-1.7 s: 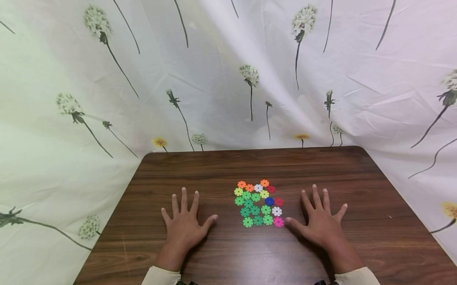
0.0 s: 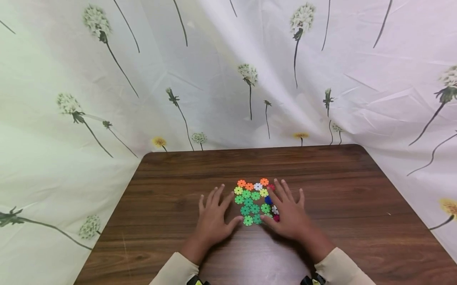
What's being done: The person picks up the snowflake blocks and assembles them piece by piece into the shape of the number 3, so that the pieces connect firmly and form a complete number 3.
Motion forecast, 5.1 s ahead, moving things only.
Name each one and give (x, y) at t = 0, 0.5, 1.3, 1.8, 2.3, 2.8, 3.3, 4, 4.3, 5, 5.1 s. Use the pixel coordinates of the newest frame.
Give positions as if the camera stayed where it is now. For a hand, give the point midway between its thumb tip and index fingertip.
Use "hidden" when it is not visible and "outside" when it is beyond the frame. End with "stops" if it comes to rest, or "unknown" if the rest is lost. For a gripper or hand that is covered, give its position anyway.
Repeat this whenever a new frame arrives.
light green snowflake block: (248, 221) (248, 221) (248, 221) (248, 220) (246, 220) (245, 221) (246, 222) (245, 212) stops
dark green snowflake block: (257, 219) (257, 219) (257, 219) (257, 219) (258, 219) (257, 223) (257, 222) (259, 215) (257, 212) stops
left hand: (228, 204) (237, 215) (239, 220) (238, 220) (236, 220) (236, 220) (236, 220) (235, 211) stops
right hand: (255, 202) (249, 215) (247, 220) (248, 219) (250, 220) (251, 223) (250, 222) (249, 214) (247, 212) stops

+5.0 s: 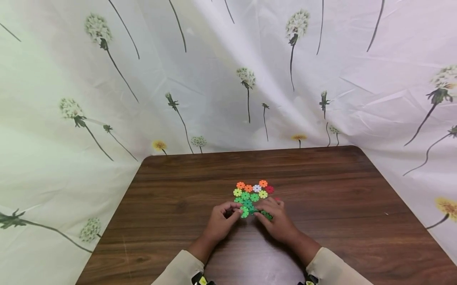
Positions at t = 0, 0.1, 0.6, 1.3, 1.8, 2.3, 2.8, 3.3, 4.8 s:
dark green snowflake block: (253, 210) (253, 210) (253, 210) (253, 210) (253, 210) (255, 209) (254, 207) (253, 204) (248, 202)

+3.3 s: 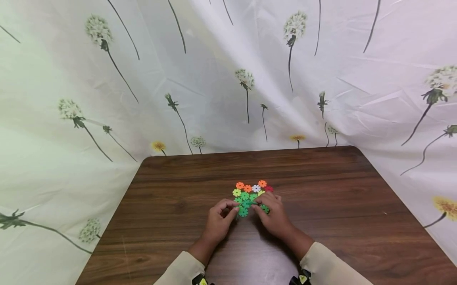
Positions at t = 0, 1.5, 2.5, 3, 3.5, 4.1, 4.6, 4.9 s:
dark green snowflake block: (252, 204) (248, 202) (243, 205) (242, 206) (241, 206) (240, 208) (234, 203) (230, 200)
right hand: (243, 206) (240, 206) (235, 204) (235, 206) (235, 207) (233, 207) (241, 208) (236, 213)

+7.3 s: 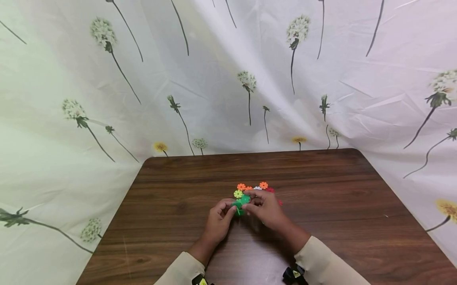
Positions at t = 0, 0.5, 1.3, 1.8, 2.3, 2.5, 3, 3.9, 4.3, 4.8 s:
dark green snowflake block: (244, 200) (241, 204) (234, 204) (233, 206) (231, 207) (231, 206) (233, 207) hidden hidden hidden
dark green snowflake block: (248, 205) (248, 205) (248, 205) (248, 205) (248, 206) (246, 200) (242, 200) (238, 205) (238, 205) (233, 200)
right hand: (233, 200) (231, 204) (238, 202) (238, 204) (239, 206) (239, 203) (234, 200) (229, 207) (229, 206) (242, 197)

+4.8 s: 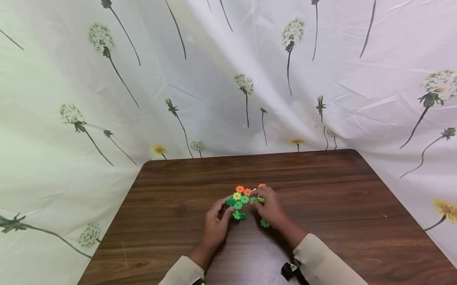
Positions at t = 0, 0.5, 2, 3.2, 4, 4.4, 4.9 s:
light green snowflake block: (254, 199) (253, 200) (240, 202) (239, 207) (229, 202) stops
right hand: (241, 199) (242, 200) (230, 200) (227, 204) stops

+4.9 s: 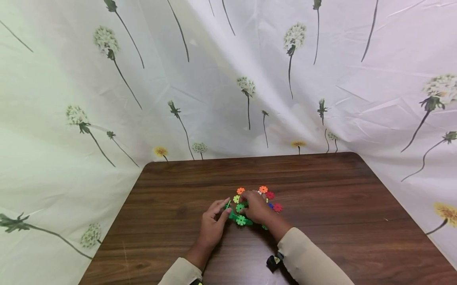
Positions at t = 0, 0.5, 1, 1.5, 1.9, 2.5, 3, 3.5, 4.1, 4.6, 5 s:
light green snowflake block: (240, 207) (237, 199) (233, 200) (232, 203) (230, 205) (228, 202) (226, 201) (226, 202) (225, 203) stops
light green snowflake block: hidden hidden hidden hidden hidden (245, 201) (246, 201) (242, 198) (234, 201) (233, 204) (233, 207)
right hand: (230, 208) (230, 203) (225, 202) (223, 205) (222, 205) (236, 203) (237, 202) (231, 198) (223, 202) stops

